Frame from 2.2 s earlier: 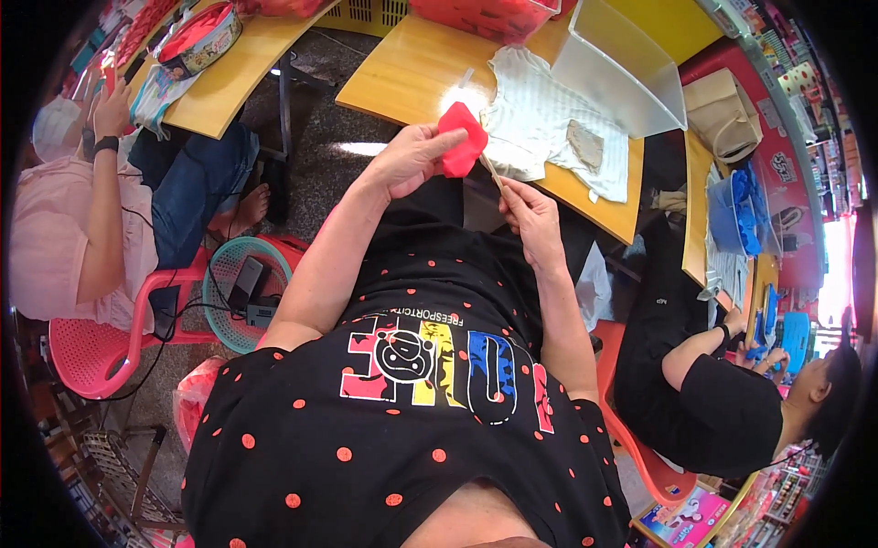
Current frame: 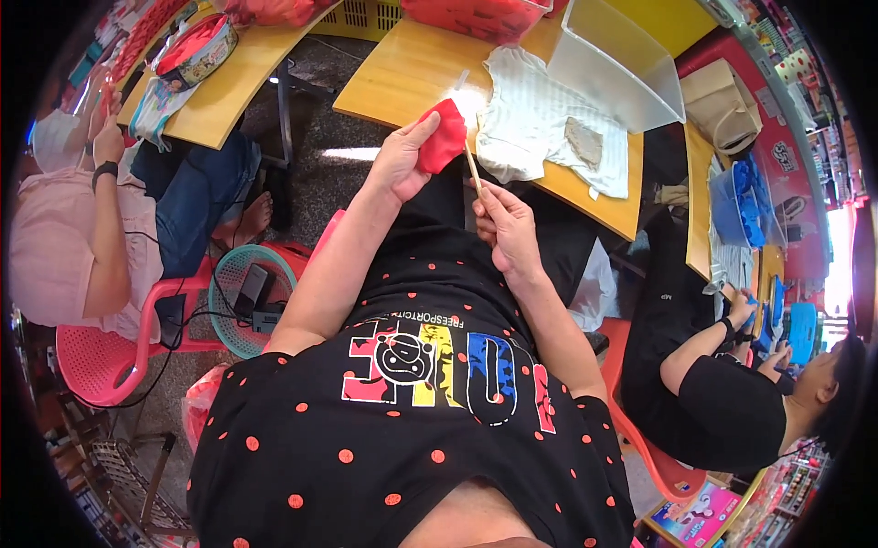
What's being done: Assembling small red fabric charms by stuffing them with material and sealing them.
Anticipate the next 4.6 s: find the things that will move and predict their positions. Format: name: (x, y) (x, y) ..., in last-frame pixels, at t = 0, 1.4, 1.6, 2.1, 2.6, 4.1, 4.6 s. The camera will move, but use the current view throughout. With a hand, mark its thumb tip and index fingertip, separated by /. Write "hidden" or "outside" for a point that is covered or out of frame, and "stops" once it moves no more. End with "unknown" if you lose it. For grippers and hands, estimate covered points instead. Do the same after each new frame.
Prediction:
small red fabric piece: (442, 137) (444, 148) (444, 145) (437, 139) (444, 144) (468, 156) (436, 135)
wooden stick: (473, 169) (464, 175) (466, 172) (458, 170) (465, 171) (521, 133) (484, 161)
left hand: (435, 115)/(447, 116) (432, 115)/(449, 119) (428, 111)/(448, 112) (418, 105)/(439, 106) (431, 112)/(448, 111) (455, 131)/(468, 129) (414, 107)/(432, 106)
right hand: (485, 191)/(473, 182) (474, 186)/(463, 196) (478, 185)/(468, 207) (475, 186)/(466, 212) (477, 186)/(468, 208) (518, 176)/(505, 173) (515, 193)/(513, 183)

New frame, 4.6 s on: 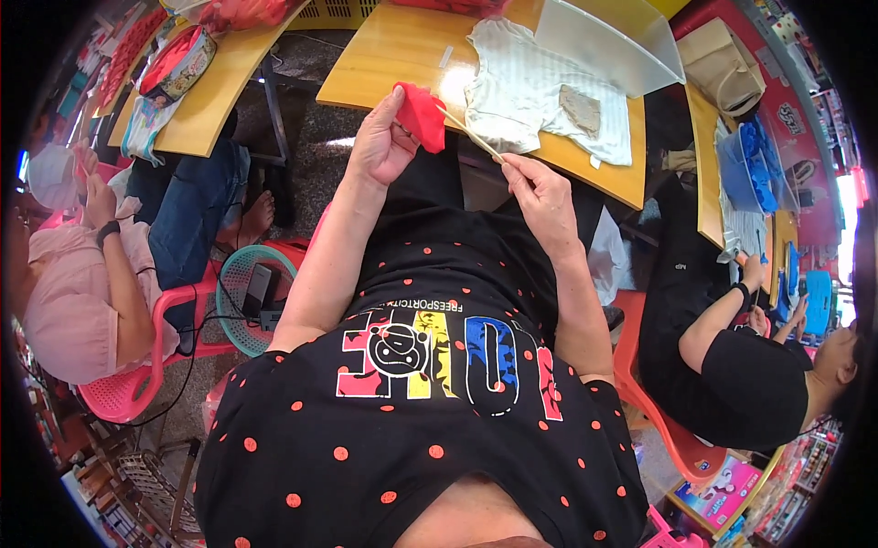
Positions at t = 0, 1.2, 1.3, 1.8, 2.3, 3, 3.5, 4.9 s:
small red fabric piece: (421, 116) (445, 129) (444, 130) (459, 127) (457, 106) (437, 131) stops
wooden stick: (473, 137) (467, 152) (468, 152) (478, 150) (468, 145) (467, 155) (466, 157) (460, 157)
left hand: (395, 90)/(414, 87) (431, 104)/(444, 100) (432, 105)/(445, 100) (425, 102)/(450, 116) (433, 107)/(452, 108) (430, 110)/(443, 110) (435, 112)/(448, 115) (416, 104)/(426, 105)
right hand: (509, 168)/(507, 157) (482, 170)/(465, 168) (482, 170)/(465, 168) (502, 168)/(502, 152) (483, 166)/(469, 162) (483, 170)/(469, 169) (476, 168)/(462, 166) (471, 164)/(459, 172)

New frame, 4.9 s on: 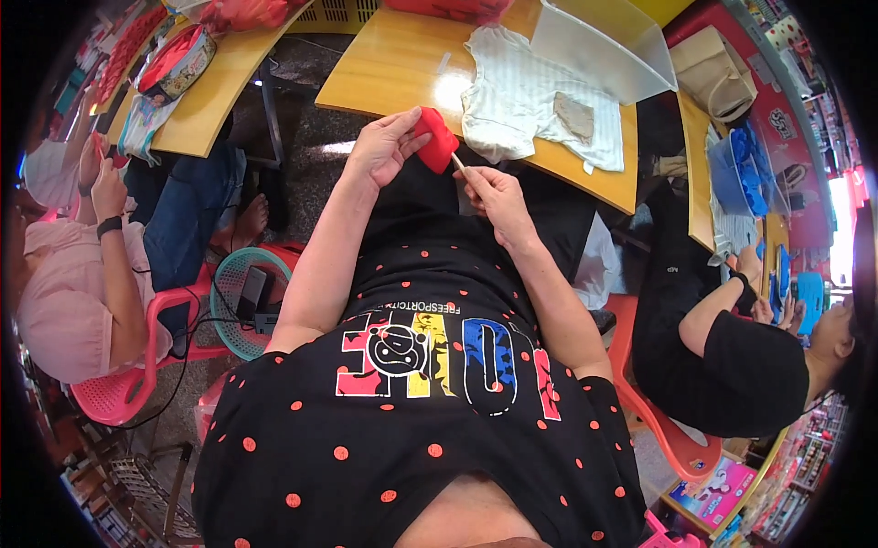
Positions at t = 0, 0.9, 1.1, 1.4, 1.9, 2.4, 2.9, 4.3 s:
small red fabric piece: (436, 140) (439, 134) (435, 128) (439, 131) (430, 136) (441, 154) (441, 157) (432, 135)
left hand: (414, 109)/(424, 110) (412, 108)/(423, 106) (408, 104)/(418, 103) (414, 109)/(423, 108) (421, 112)/(431, 110) (444, 134)/(449, 136) (446, 138)/(450, 138) (422, 112)/(430, 108)

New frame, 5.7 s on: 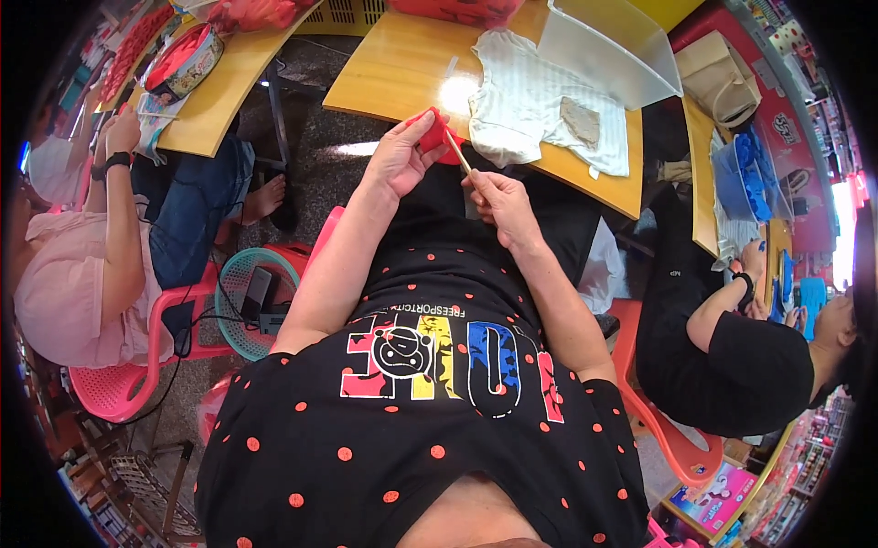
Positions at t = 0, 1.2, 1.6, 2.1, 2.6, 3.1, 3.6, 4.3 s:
small red fabric piece: (436, 136) (446, 156) (440, 150) (443, 142) (440, 138) (443, 134) (464, 131) (468, 134)
wooden stick: (460, 155) (467, 173) (467, 168) (463, 168) (455, 165) (463, 160) (477, 150) (469, 159)
left hand: (425, 114)/(434, 112) (441, 130)/(454, 133) (429, 123)/(443, 124) (423, 113)/(434, 113) (421, 113)/(431, 113) (426, 112)/(437, 112) (424, 110)/(435, 112) (447, 129)/(450, 126)
right hand: (475, 172)/(466, 187) (480, 181)/(475, 192) (479, 178)/(472, 194) (473, 174)/(465, 191) (467, 178)/(461, 197) (473, 169)/(465, 187) (487, 164)/(486, 167) (476, 168)/(465, 181)

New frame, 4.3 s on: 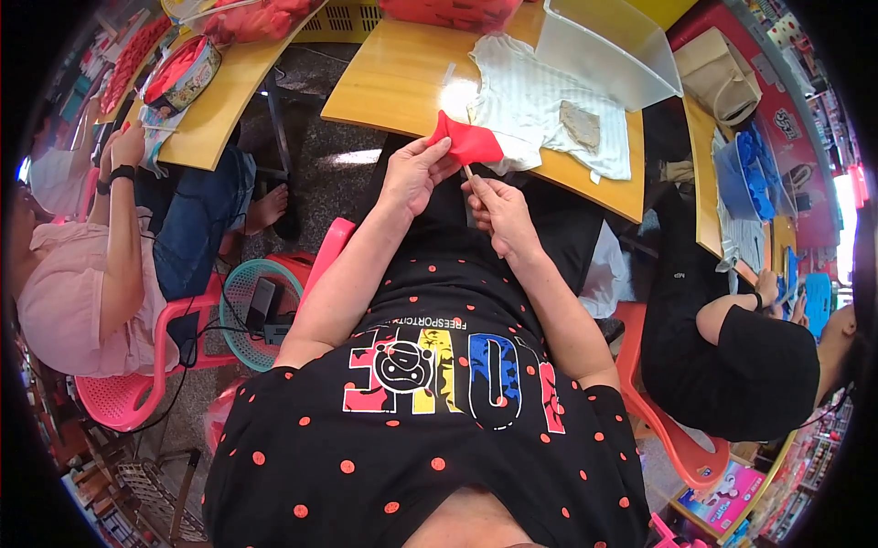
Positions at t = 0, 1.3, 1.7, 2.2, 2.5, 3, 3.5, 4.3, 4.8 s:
small red fabric piece: (466, 142) (435, 134) (480, 172) (476, 172) (475, 175) (479, 186) (462, 173) (446, 149) (434, 144)
wooden stick: (468, 169) (521, 164) (515, 134) (510, 134) (509, 129) (512, 136) (531, 117) (502, 100) (502, 100)
left hand: (445, 139)/(449, 135) (421, 126)/(420, 119) (457, 141)/(462, 147) (445, 131)/(454, 145) (451, 138)/(454, 155) (443, 134)/(445, 147) (465, 156)/(469, 158) (437, 136)/(442, 137) (426, 131)/(433, 131)
right hand: (475, 177)/(464, 190) (511, 188)/(508, 191) (499, 173)/(497, 175) (504, 175)/(502, 176) (504, 172)/(495, 174) (505, 178)/(501, 178) (538, 154)/(524, 148) (579, 117)/(590, 119) (602, 108)/(593, 110)

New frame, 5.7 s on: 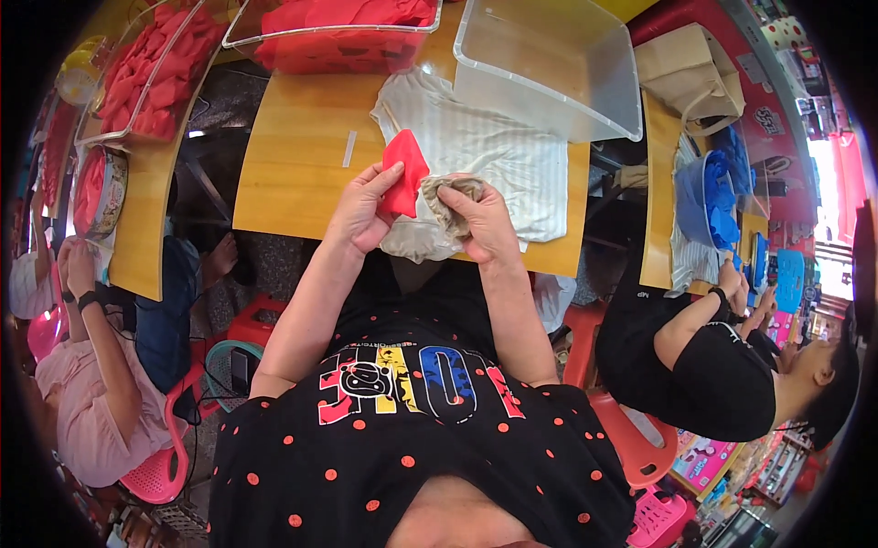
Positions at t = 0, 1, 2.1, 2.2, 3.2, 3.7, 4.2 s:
small red fabric piece: (402, 174) (414, 180) (452, 190) (451, 189) (429, 192) (441, 194) (437, 189)
small brownish-gray rag: (450, 203) (451, 207) (479, 212) (477, 212) (441, 235) stops
left hand: (396, 163)/(401, 161) (406, 170)/(413, 169) (458, 196)/(454, 189) (457, 197)/(453, 190) (438, 206)/(433, 194) (449, 218)/(447, 198) (442, 212)/(440, 193)
right hand: (444, 190)/(447, 178) (443, 189)/(447, 179) (471, 195)/(474, 187) (469, 194)/(473, 187) (447, 214)/(444, 204) (459, 206)/(457, 195) (457, 204)/(457, 197)

